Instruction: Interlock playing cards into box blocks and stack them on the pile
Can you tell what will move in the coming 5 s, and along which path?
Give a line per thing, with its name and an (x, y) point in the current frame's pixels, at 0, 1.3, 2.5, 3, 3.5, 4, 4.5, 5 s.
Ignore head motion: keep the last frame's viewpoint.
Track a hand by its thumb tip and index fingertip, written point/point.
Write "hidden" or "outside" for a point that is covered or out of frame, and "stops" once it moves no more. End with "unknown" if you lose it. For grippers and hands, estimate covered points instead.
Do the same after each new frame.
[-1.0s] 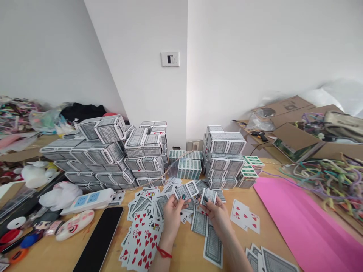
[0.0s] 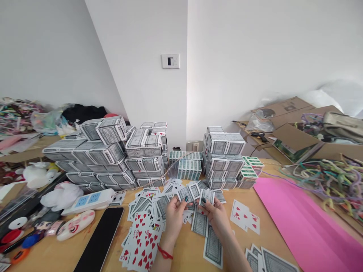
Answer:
grey-backed playing card piece: (188, 193) (189, 198) (190, 199) (190, 200) stops
left hand: (187, 199)/(187, 198) (187, 202)/(187, 205) (185, 205)/(185, 209) stops

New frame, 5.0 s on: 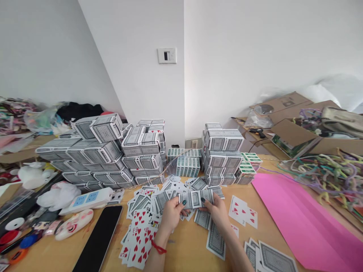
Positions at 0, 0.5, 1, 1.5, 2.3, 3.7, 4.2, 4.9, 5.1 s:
right hand: (203, 199)/(204, 196) (203, 200)/(203, 197) (200, 201)/(202, 199) (198, 201)/(200, 200) (200, 198)/(202, 197) (197, 200)/(200, 201) stops

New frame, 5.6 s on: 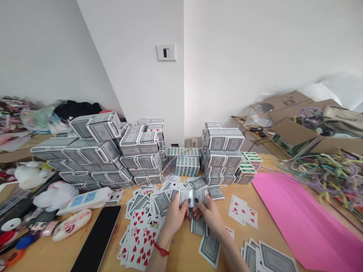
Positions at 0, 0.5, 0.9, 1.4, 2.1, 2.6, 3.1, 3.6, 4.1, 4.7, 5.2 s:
grey-backed playing card piece: (185, 198) (182, 196) (179, 198) (182, 203) (183, 205) (183, 203) (181, 195) (174, 191) (174, 187) (180, 194) (179, 191)
folded grey-backed playing card: (199, 197) (197, 196) (195, 199) (197, 206) (197, 207) (196, 204) (197, 197) (189, 194) (188, 199) (179, 214) (179, 213)
flat grey-backed playing card: (210, 249) (210, 249) (210, 249) (210, 249) (210, 249) (210, 249) (210, 249) (211, 242) (213, 233) (202, 205) (195, 207)
left hand: (188, 200)/(184, 205) (186, 198)/(185, 209) (182, 197)/(183, 197) (181, 198)/(182, 195) (183, 200)/(184, 196) (183, 199)/(182, 191) (189, 202)/(187, 197) (181, 197)/(176, 190) (179, 195)/(177, 191) (181, 196)/(180, 186) (179, 195)/(176, 185)
right hand: (197, 199)/(200, 203) (201, 195)/(201, 199) (197, 199)/(196, 203) (203, 196)/(200, 200) (200, 198)/(199, 203) (199, 197)/(196, 198) (208, 195)/(205, 189) (216, 241)/(210, 210) (220, 225)/(218, 218) (212, 195)/(209, 197) (204, 203)/(201, 197)

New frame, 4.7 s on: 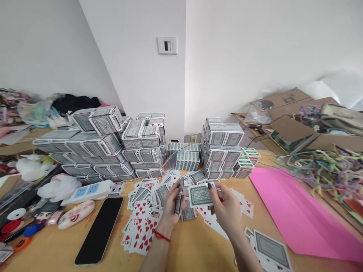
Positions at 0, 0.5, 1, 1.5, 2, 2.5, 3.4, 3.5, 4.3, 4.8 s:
grey-backed playing card piece: (180, 187) (179, 184) (176, 183) (176, 183) (177, 184) (177, 185) (191, 175) (190, 176) (187, 179) (174, 174)
flat grey-backed playing card: (202, 195) (195, 198) (192, 199) (191, 199) (185, 202) (183, 202) (192, 190) (192, 191) (190, 197) (181, 189)
left hand: (181, 188)/(180, 179) (179, 188)/(176, 178) (174, 187)/(170, 178) (175, 187)/(169, 178) (176, 188)/(171, 178) (175, 188)/(170, 179) (184, 190)/(184, 190) (184, 191)/(183, 191) (186, 190)/(187, 193) (175, 185)/(176, 187)
right hand: (212, 187)/(208, 189) (203, 195)/(201, 189) (200, 195)/(196, 191) (200, 192)/(195, 190) (194, 196)/(189, 192) (193, 196)/(189, 192) (202, 191)/(198, 190) (202, 191)/(198, 190) (195, 194)/(194, 202) (190, 224)/(189, 198)

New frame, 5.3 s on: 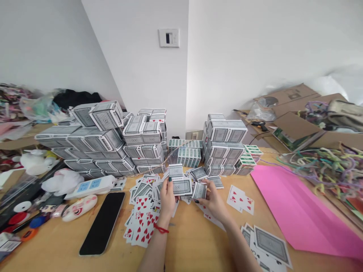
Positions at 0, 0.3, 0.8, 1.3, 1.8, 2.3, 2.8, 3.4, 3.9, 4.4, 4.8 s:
grey-backed playing card piece: (176, 171) (176, 171) (178, 173) (176, 171) (178, 172) (181, 173) (182, 174) (181, 174) (184, 177) stops
flat grey-backed playing card: (181, 186) (183, 186) (184, 188) (183, 187) (184, 187) (186, 189) (186, 190) (185, 190) (186, 194) stops
folded grey-backed playing card: (200, 191) (205, 186) (202, 187) (200, 187) (202, 186) (204, 187) (204, 187) (201, 190) (202, 193) stops
left hand: (172, 180)/(175, 179) (174, 181)/(176, 180) (175, 183)/(177, 181) (174, 183)/(176, 184) (176, 183)/(177, 184) (178, 183)/(180, 183) (178, 183)/(180, 185) (177, 184)/(179, 183) (179, 184)/(181, 181) (179, 184)/(179, 190) (181, 183)/(181, 188)
right hand: (198, 200)/(201, 185) (204, 188)/(204, 187) (202, 188)/(199, 187) (200, 189)/(198, 187) (200, 188)/(200, 187) (203, 187)/(203, 187) (203, 187)/(203, 187) (199, 189)/(199, 188) (200, 193)/(200, 187) (195, 195)/(198, 191) (195, 194)/(198, 191)

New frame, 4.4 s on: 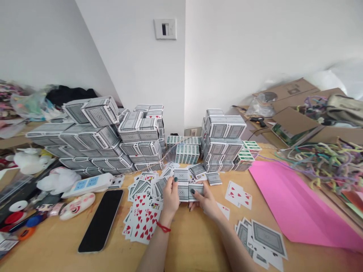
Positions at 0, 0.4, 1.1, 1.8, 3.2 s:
grey-backed playing card piece: (181, 175) (182, 175) (181, 176) (178, 173) (165, 171)
flat grey-backed playing card: (183, 192) (185, 192) (184, 193) (184, 188) (175, 180)
folded grey-backed playing card: (196, 192) (197, 192) (197, 192) (196, 185) (182, 168)
left hand: (177, 181)/(177, 187) (179, 180)/(180, 185) (179, 182)/(177, 189) (177, 180)/(177, 178) (171, 177)/(171, 178)
right hand: (194, 191)/(196, 188) (193, 190)/(197, 188) (192, 190)/(196, 187) (205, 188)/(203, 182) (202, 195)/(203, 190)

